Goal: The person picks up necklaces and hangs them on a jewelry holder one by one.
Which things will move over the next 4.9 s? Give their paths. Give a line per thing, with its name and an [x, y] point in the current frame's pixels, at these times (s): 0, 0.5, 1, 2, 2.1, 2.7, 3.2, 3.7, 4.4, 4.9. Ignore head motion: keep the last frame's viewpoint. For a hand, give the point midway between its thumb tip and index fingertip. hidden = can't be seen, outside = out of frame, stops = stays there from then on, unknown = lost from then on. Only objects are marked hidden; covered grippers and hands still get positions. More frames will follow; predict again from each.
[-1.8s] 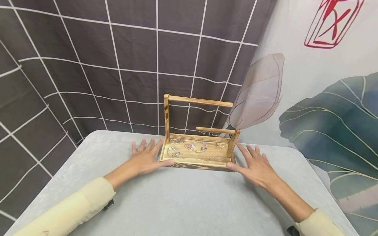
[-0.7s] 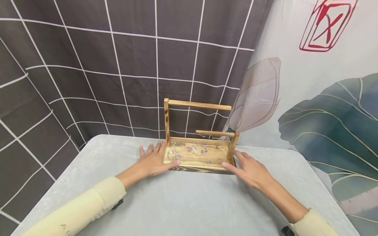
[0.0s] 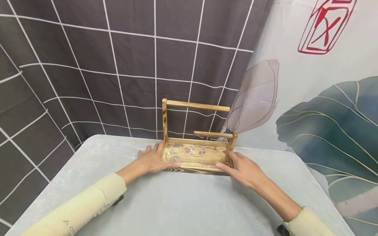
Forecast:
colorful beaded bracelet: [194, 151] [194, 151] [194, 151] [194, 151] [194, 151] [194, 151] [194, 151] [195, 151] [198, 154] [203, 151]
right hand: [224, 157] [221, 156] [216, 156] [203, 153] [203, 153] [202, 152] [204, 151] [204, 149] [205, 149] [208, 143]

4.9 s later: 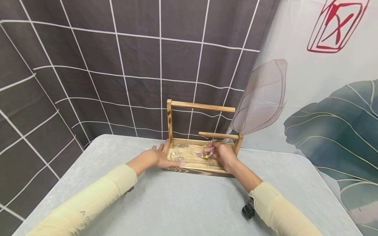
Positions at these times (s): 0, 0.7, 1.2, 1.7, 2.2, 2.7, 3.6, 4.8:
colorful beaded bracelet: [207, 152] [207, 149] [205, 154] [206, 157] [206, 157] [206, 159] [205, 154] [204, 142]
right hand: [213, 144] [210, 143] [208, 145] [214, 149] [214, 143] [208, 145] [209, 143] [203, 129]

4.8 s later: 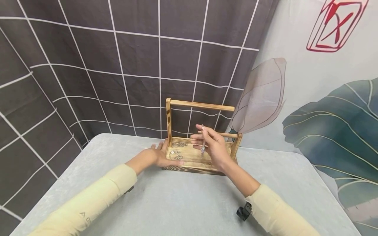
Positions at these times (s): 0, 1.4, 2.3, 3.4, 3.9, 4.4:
colorful beaded bracelet: [203, 142] [226, 126] [238, 118] [222, 112] [209, 113] [195, 116]
right hand: [202, 128] [227, 115] [246, 103] [227, 92] [211, 93] [195, 97]

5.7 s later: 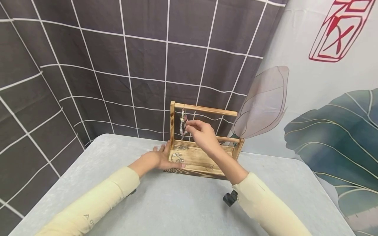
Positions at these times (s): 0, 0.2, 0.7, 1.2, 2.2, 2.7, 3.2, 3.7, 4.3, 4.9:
right hand: [188, 125] [191, 130] [198, 141] [207, 148] [214, 164] [214, 167] [216, 167] [215, 158] stops

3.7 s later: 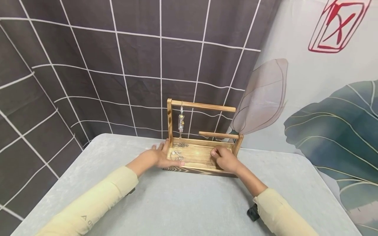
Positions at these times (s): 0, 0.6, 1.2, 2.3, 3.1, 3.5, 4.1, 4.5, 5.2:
thin chain necklace: [214, 161] [213, 158] [213, 157] [214, 156] [206, 152] [210, 149] [217, 134] [227, 122] [245, 110]
right hand: [214, 155] [214, 151] [213, 153] [216, 149] [205, 142] [211, 136] [223, 117] [231, 103] [251, 82]

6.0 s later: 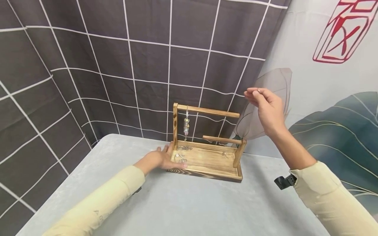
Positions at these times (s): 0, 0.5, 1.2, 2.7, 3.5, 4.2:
thin chain necklace: [246, 115] [240, 115] [230, 117] [206, 127] [197, 124] [196, 122]
right hand: [254, 90] [244, 93] [233, 97] [207, 115] [194, 119] [189, 124]

